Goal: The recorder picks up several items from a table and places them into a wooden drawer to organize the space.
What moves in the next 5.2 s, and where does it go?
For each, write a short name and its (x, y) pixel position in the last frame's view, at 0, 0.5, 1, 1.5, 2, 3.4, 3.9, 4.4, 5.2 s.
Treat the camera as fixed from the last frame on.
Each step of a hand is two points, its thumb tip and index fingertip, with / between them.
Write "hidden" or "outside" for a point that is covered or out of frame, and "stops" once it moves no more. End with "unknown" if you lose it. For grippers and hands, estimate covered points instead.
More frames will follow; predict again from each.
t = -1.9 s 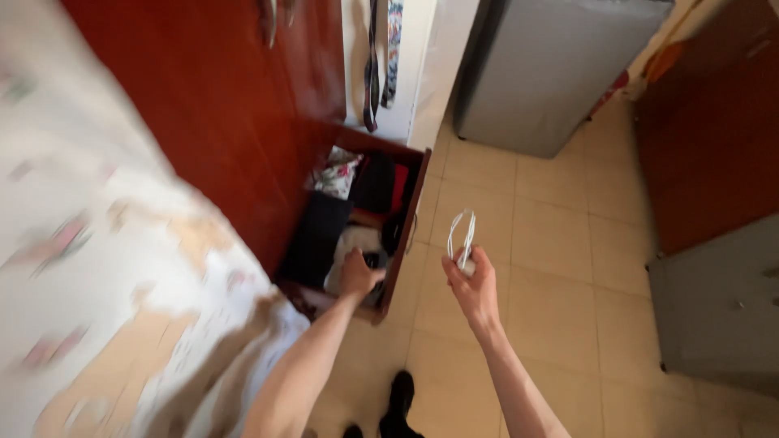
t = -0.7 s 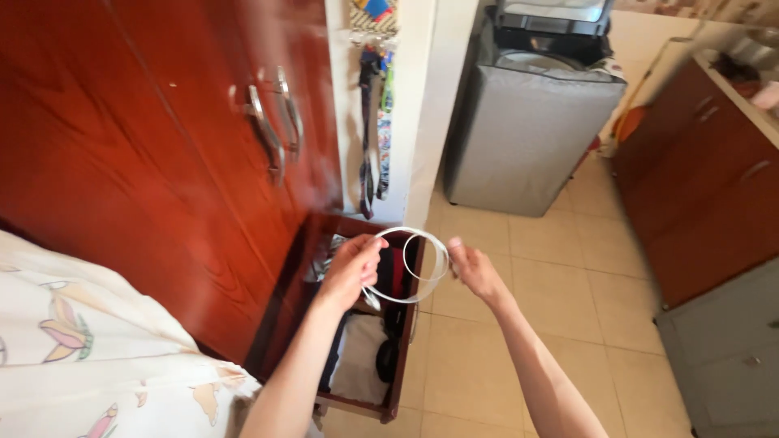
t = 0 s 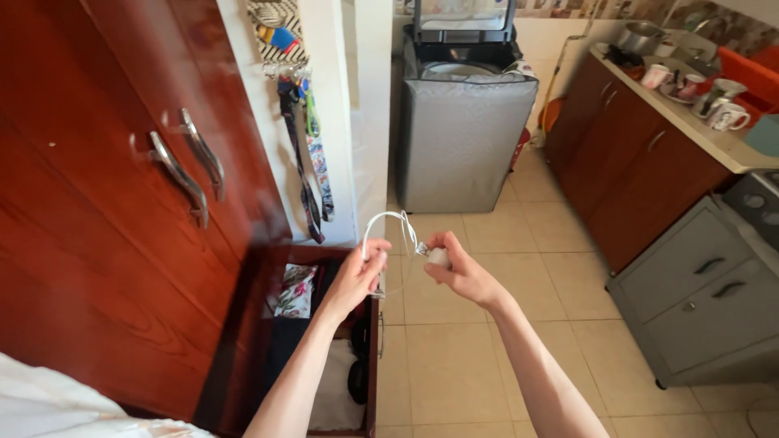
white charger with cable: (410, 243) (423, 267) (417, 264) (416, 254) (377, 222) (376, 262) (379, 309) (355, 290) (369, 259)
left hand: (384, 257)/(390, 249) (405, 237)/(408, 249) (395, 229)/(395, 260) (405, 220)/(420, 251) (350, 178)/(380, 196) (373, 238)/(376, 246) (377, 298)/(384, 310) (343, 277)/(343, 284) (370, 280)/(364, 255)
right hand: (427, 266)/(430, 249) (440, 246)/(432, 247) (455, 241)/(438, 260) (432, 247)/(428, 243) (445, 290)/(440, 312) (383, 296)/(390, 288) (396, 297)/(383, 300) (370, 279)/(364, 271) (373, 258)/(371, 243)

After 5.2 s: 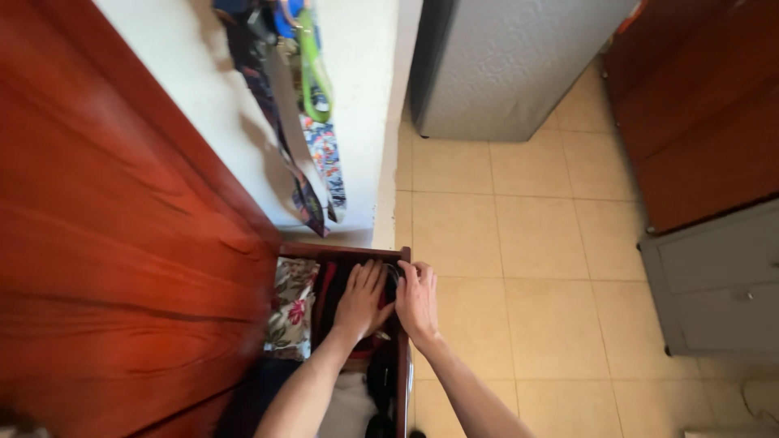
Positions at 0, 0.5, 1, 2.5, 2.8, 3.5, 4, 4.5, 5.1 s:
left hand: (392, 305)/(384, 265) (390, 296)/(369, 264) (387, 281)/(383, 262) outside unknown
right hand: (401, 282)/(399, 260) (412, 295)/(409, 284) (409, 294)/(404, 285) unknown

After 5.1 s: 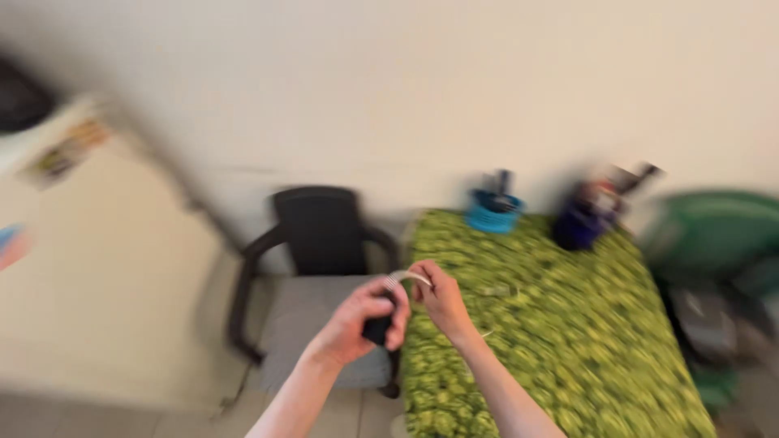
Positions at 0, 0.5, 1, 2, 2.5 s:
black charger with white cable: (381, 319) outside outside hidden hidden
left hand: (388, 305)/(397, 305) outside unknown
right hand: (414, 274)/(409, 275) outside outside unknown

